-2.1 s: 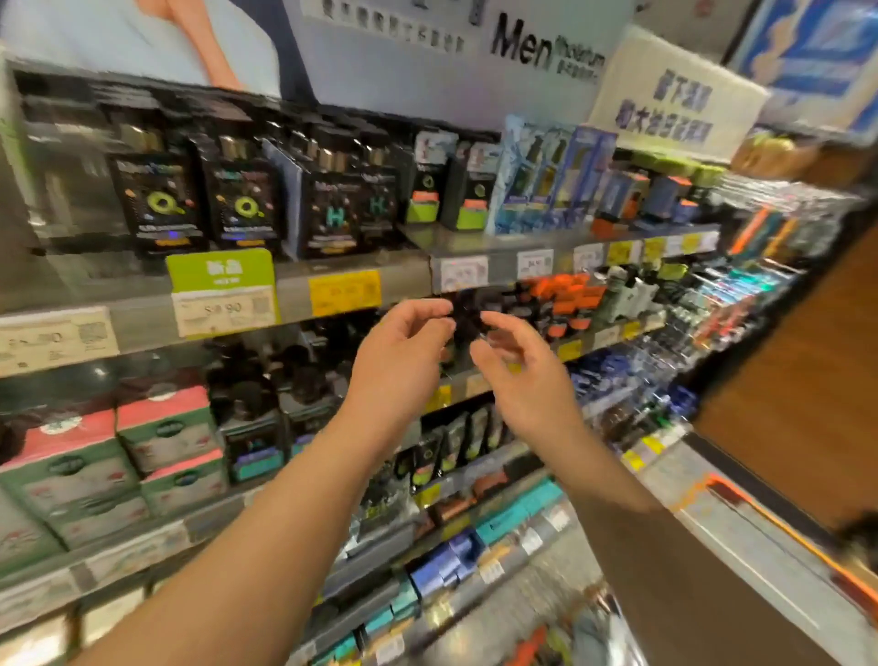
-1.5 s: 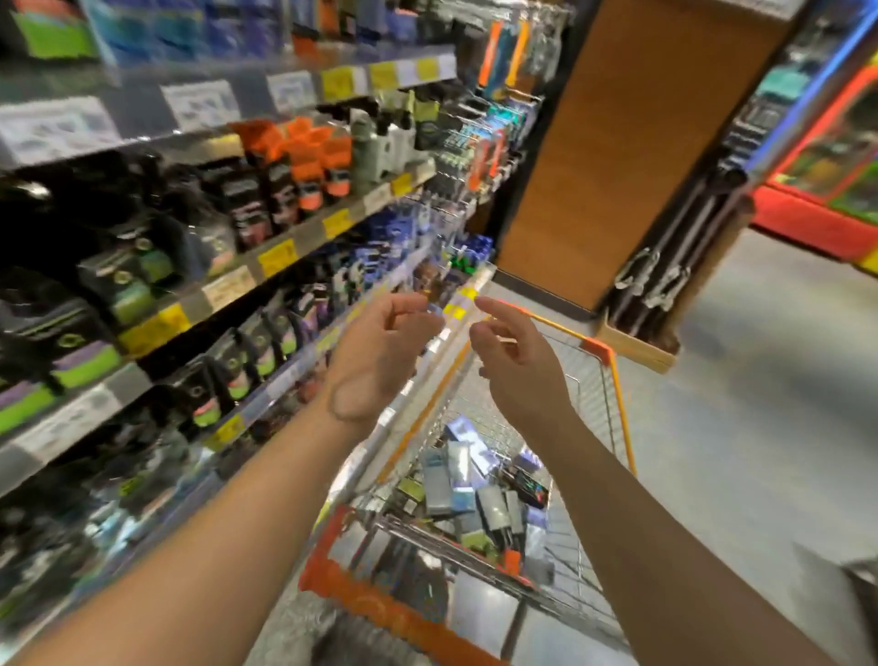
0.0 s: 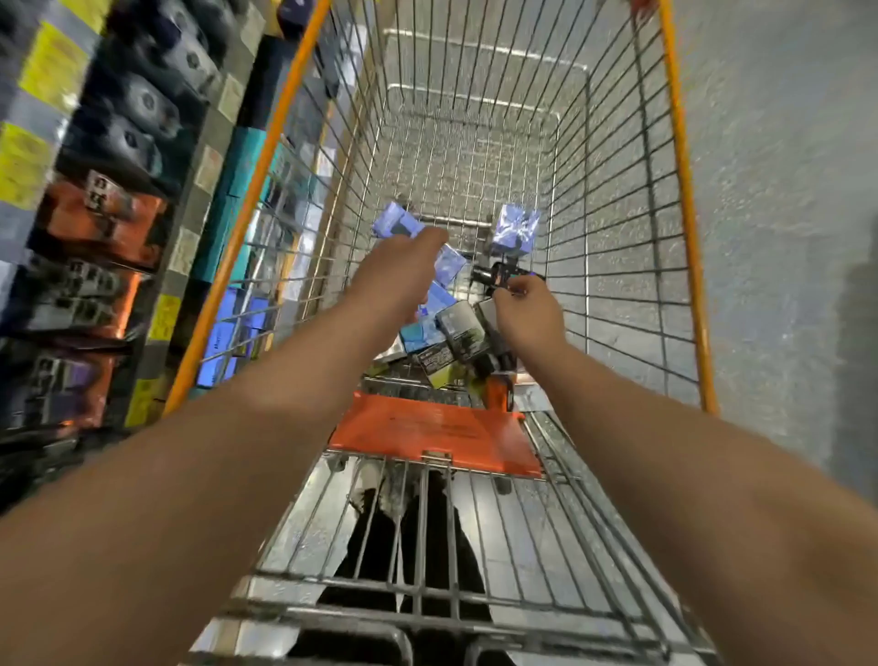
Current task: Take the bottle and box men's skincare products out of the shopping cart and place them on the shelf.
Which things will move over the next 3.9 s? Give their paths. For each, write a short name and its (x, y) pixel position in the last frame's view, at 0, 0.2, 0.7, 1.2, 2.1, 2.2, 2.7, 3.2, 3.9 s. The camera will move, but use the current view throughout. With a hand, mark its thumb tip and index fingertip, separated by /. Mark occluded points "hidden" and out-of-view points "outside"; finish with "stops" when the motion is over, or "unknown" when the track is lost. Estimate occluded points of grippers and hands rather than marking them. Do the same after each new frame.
black pump bottle with teal H: (510, 279) (510, 279) (501, 279) (498, 275) (457, 26) outside hidden hidden hidden
left hand: (442, 230)/(440, 260) (434, 259)/(436, 285) (436, 314)/(437, 326) (445, 311)/(443, 323) (407, 44)/outside outside unknown
right hand: (502, 286)/(508, 280) (492, 305)/(502, 303) (515, 302)/(520, 279) (507, 299)/(515, 271) (404, 107)/outside outside unknown

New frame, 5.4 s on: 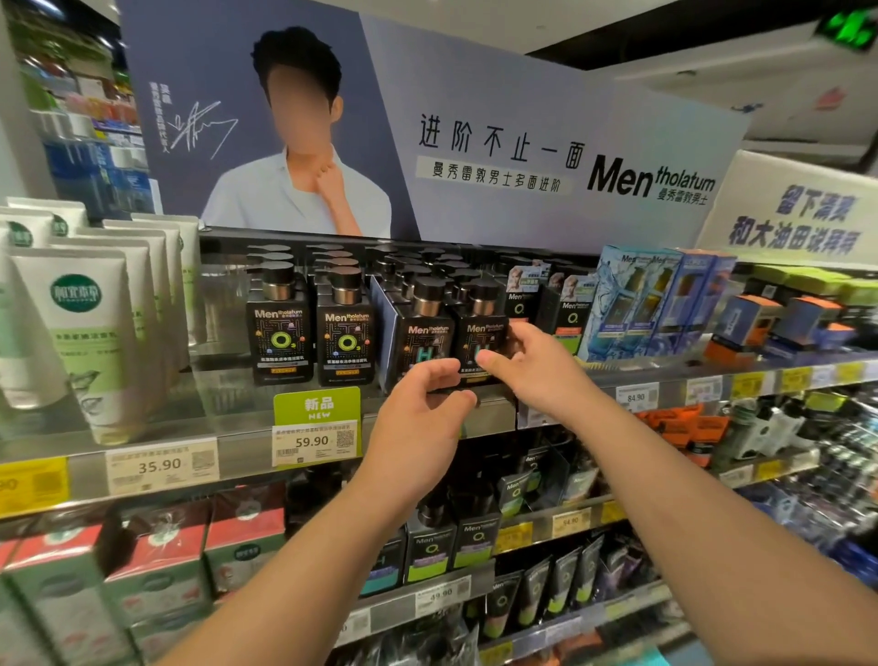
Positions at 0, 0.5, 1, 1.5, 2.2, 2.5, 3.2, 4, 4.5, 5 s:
left hand: (470, 387)/(461, 353) (564, 479)/(566, 459) outside outside outside outside outside outside outside outside
right hand: (476, 350)/(483, 332) (604, 467)/(607, 446) outside unknown

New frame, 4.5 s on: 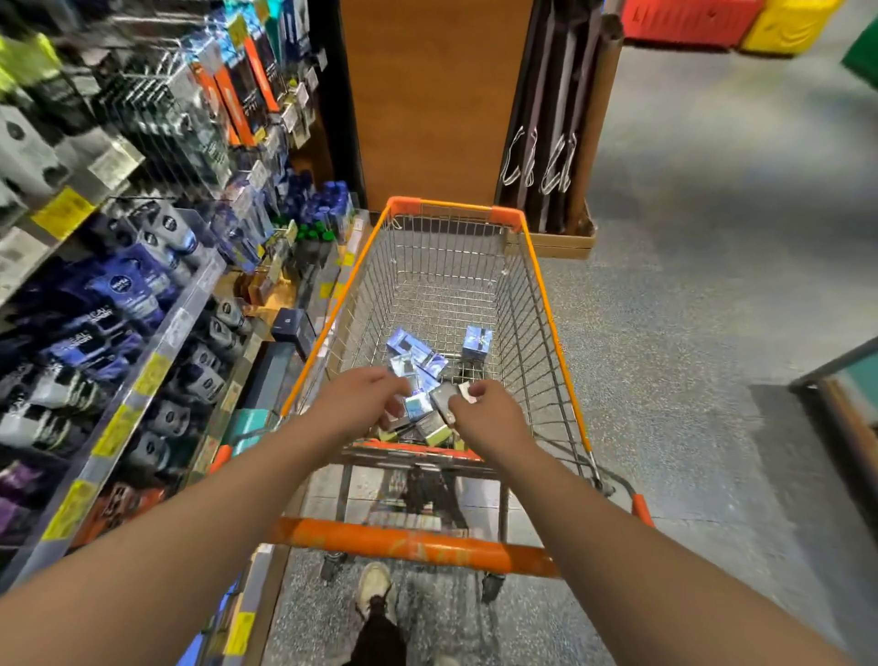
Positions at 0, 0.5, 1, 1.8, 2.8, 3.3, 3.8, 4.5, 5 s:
black and green Mentholatum box: (444, 401) (444, 401) (444, 401) (446, 404) (443, 344) (378, 263) (14, 217) hidden hidden
left hand: (405, 383)/(407, 397) (416, 366)/(420, 374) (429, 380)/(431, 385) (419, 404)/(418, 412) (416, 347)/(428, 310) (382, 269)/(369, 248) outside unknown
right hand: (453, 395)/(469, 385) (462, 384)/(479, 383) (454, 405)/(468, 403) (443, 422)/(463, 402) (432, 316)/(425, 332) (399, 222)/(370, 247) (65, 218)/(46, 208) unknown

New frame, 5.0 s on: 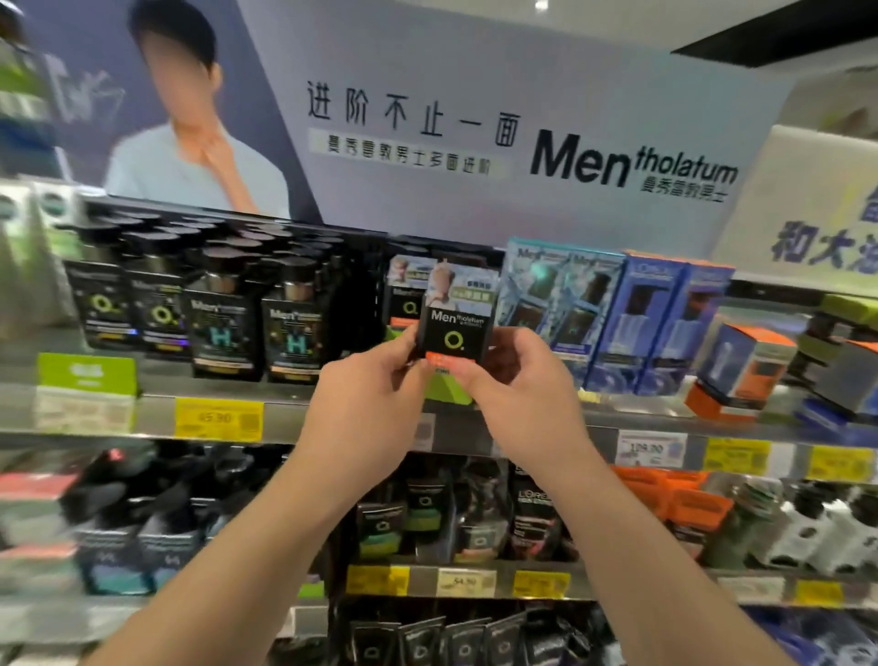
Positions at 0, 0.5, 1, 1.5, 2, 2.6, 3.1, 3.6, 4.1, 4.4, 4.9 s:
black and green Mentholatum box: (454, 332) (405, 323) (402, 320) (402, 313) stops
left hand: (422, 351)/(424, 311) (411, 354)/(388, 309) (417, 368)/(399, 313) (430, 363)/(420, 319) (427, 360)/(417, 326) (439, 357)/(426, 314) (574, 387)/(573, 340) outside unknown
right hand: (446, 353)/(471, 343) (411, 349)/(420, 339) (424, 366)/(426, 365) (420, 349)/(421, 352) (421, 339)/(419, 337) (439, 346)/(433, 341) (602, 389)/(600, 368) outside unknown

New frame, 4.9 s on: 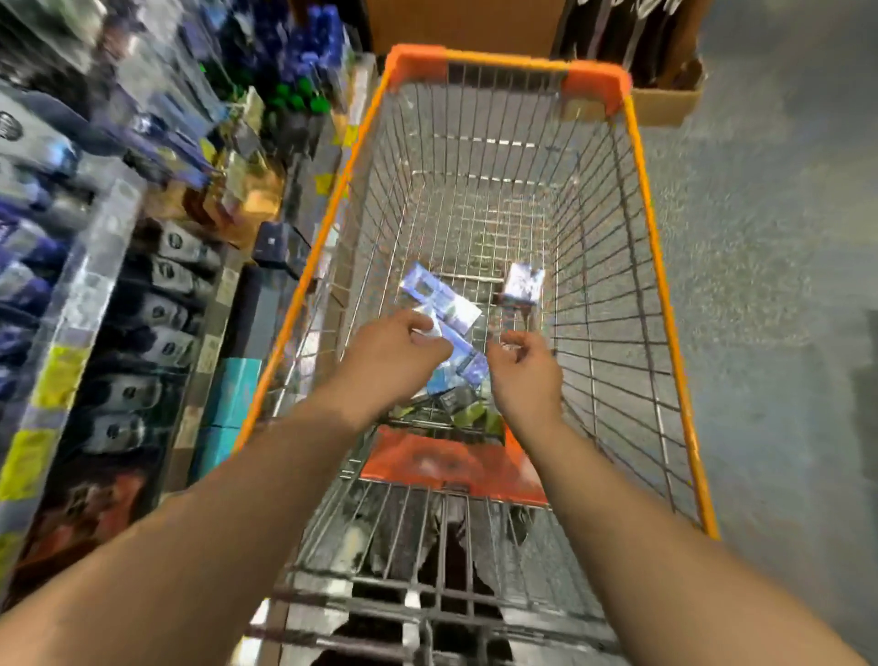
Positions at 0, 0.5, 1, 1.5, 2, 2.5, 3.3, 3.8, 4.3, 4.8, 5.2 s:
black and green Mentholatum box: (504, 379) (503, 359) (505, 365) (505, 351) (447, 324) (323, 266) hidden hidden hidden hidden hidden
left hand: (446, 343)/(438, 330) (450, 368)/(443, 377) (448, 381)/(442, 386) (444, 370)/(441, 375) (420, 339)/(419, 290) (369, 327)/(361, 239) unknown
right hand: (498, 342)/(503, 339) (499, 385)/(515, 365) (504, 387)/(522, 383) (497, 361)/(505, 371) (443, 333)/(451, 342) (348, 299)/(370, 249) unknown

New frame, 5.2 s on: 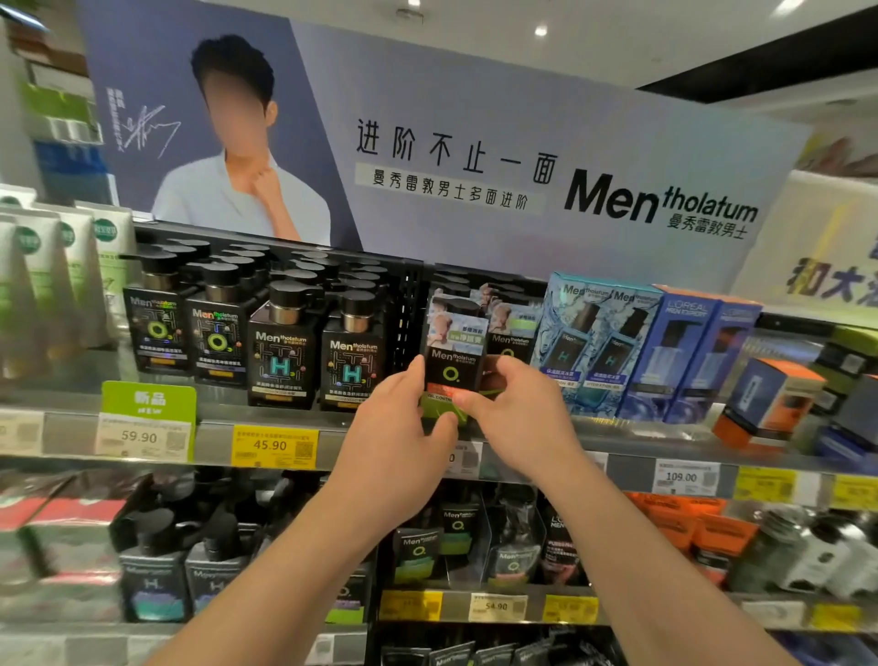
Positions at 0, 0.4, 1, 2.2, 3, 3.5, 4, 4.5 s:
left hand: (452, 406)/(428, 340) (456, 409)/(448, 357) (506, 452)/(507, 412) outside outside outside outside outside
right hand: (455, 388)/(462, 364) (451, 394)/(467, 368) (569, 404)/(577, 388) unknown

